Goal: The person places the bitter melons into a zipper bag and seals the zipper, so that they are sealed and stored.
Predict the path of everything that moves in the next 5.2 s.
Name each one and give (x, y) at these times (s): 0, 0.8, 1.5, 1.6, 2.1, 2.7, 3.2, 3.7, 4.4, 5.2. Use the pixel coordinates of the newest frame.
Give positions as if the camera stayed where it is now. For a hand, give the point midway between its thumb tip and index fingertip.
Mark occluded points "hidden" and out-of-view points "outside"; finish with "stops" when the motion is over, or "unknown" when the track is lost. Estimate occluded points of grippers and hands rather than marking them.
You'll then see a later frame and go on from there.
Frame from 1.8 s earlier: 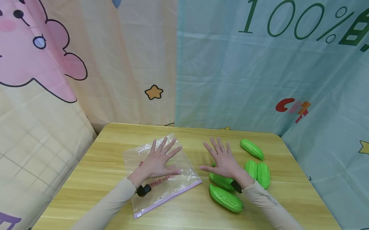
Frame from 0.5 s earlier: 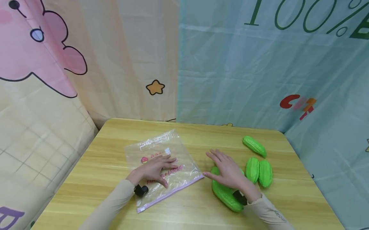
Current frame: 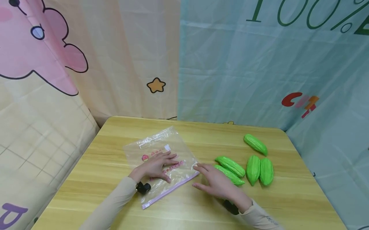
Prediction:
clear zipper bag with purple zip: (161, 165) (162, 160) (161, 159) (161, 159) (160, 158) (160, 157) (160, 156) (159, 156) (159, 154) (159, 153)
left hand: (173, 174) (174, 164) (171, 160) (171, 160) (170, 161) (170, 160) (172, 162) (173, 166) (172, 163) (171, 157)
right hand: (192, 176) (184, 180) (182, 176) (182, 175) (180, 171) stops

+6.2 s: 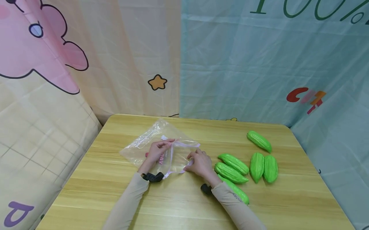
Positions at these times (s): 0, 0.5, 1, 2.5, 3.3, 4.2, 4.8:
left hand: (171, 145) (169, 142) (168, 139) stops
right hand: (185, 165) (185, 163) (186, 162) (188, 160) (197, 158) (225, 179) (229, 189)

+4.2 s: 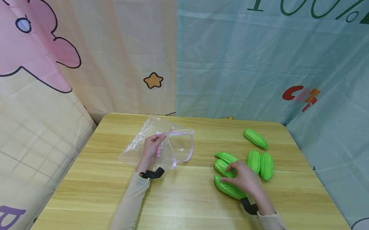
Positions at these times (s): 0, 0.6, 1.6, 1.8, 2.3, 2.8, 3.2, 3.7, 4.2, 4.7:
green bitter melon: (230, 188) (230, 188) (231, 187) (231, 186) (228, 184) (226, 181) (221, 177) (217, 172) (214, 168) (208, 162)
right hand: (222, 177) (226, 188) (227, 189) (227, 189) (225, 185) (222, 179) (219, 176) (215, 170) (211, 165) (204, 160)

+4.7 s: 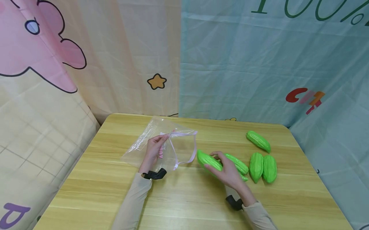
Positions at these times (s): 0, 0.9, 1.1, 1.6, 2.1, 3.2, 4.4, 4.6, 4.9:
green bitter melon: (210, 163) (201, 158) (199, 158) (196, 159) (193, 159) (188, 159) (181, 159) stops
right hand: (206, 161) (199, 157) (197, 158) (195, 158) (193, 156) (191, 159) (187, 161) stops

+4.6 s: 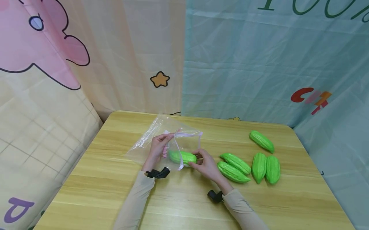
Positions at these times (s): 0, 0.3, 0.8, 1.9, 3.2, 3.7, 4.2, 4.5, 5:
right hand: (189, 160) (188, 160) (187, 161) (186, 159) (197, 156) (210, 157) (220, 158) (225, 159) (232, 163)

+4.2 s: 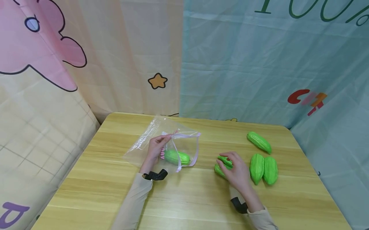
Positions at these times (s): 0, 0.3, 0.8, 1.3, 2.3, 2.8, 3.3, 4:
right hand: (218, 159) (223, 160) (230, 164) (230, 170) (228, 173) (228, 174) (229, 176) (229, 178)

